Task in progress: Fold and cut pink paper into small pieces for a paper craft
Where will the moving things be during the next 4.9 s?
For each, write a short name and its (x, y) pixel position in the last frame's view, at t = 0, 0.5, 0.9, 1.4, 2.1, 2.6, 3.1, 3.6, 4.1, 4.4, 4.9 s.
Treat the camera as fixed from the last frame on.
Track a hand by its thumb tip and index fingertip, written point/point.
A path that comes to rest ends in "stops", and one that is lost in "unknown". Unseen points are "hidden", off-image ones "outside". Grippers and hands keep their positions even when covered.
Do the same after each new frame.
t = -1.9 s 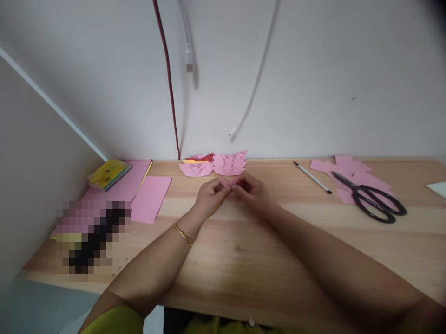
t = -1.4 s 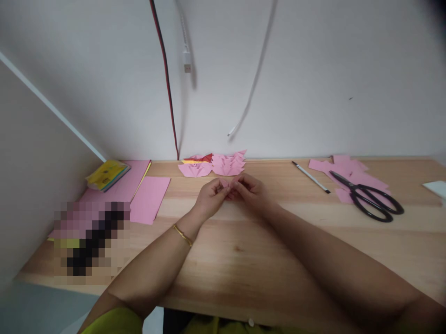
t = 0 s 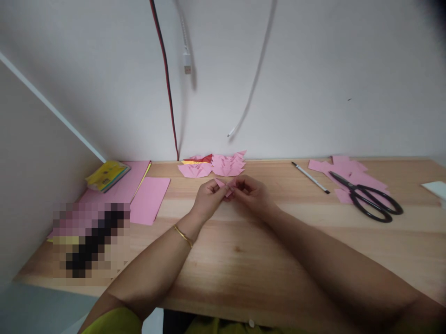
right hand: (231, 188)/(231, 187) (234, 190)/(230, 191) (235, 191)/(227, 191) (234, 192)/(228, 193) (236, 185)/(238, 191) (234, 186)/(235, 189) (236, 182)/(236, 189) (230, 190)/(233, 194) (232, 189)/(229, 194) (232, 193)/(235, 196) (234, 190)/(234, 189)

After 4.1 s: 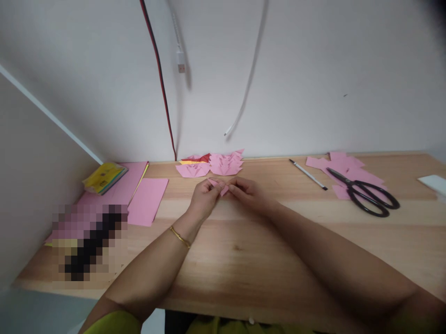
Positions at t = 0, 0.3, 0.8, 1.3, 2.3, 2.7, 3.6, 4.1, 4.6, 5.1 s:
left hand: (224, 183)/(223, 188) (230, 187)/(227, 194) (225, 183)/(224, 186) (227, 186)/(226, 186) (225, 183)/(223, 186) (226, 185)/(226, 187) (229, 188)/(231, 186) (226, 186)/(229, 183) (227, 187)/(229, 185) (227, 184)/(225, 177)
right hand: (230, 188)/(227, 192) (229, 192)/(233, 195) (232, 189)/(232, 188) (232, 190)/(232, 186) (232, 196)/(225, 186) (231, 191)/(230, 190) (231, 186)/(233, 188) (229, 187)/(231, 180) (229, 187)/(231, 187) (231, 184)/(234, 188)

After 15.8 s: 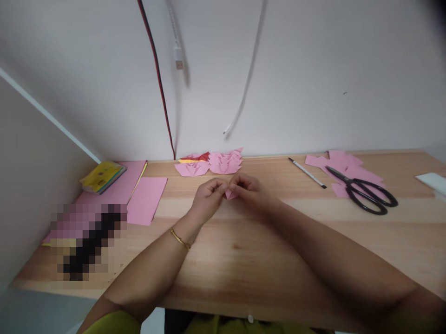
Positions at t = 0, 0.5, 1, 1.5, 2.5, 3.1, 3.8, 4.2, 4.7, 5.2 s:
right hand: (229, 186)/(234, 191) (231, 183)/(236, 190) (234, 178)/(235, 186) (229, 186)/(233, 191) (228, 192)/(228, 189) (228, 193)/(228, 188) (229, 187)/(231, 188) stops

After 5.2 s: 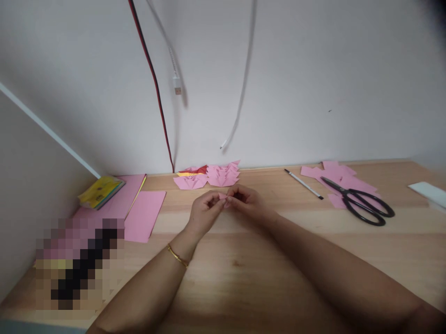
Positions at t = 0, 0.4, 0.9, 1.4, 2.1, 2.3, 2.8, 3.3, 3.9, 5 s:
small folded pink paper: (225, 200) (226, 202) (227, 201) (226, 205) (227, 204) (227, 204) (227, 203) (226, 206) (227, 207) (230, 209)

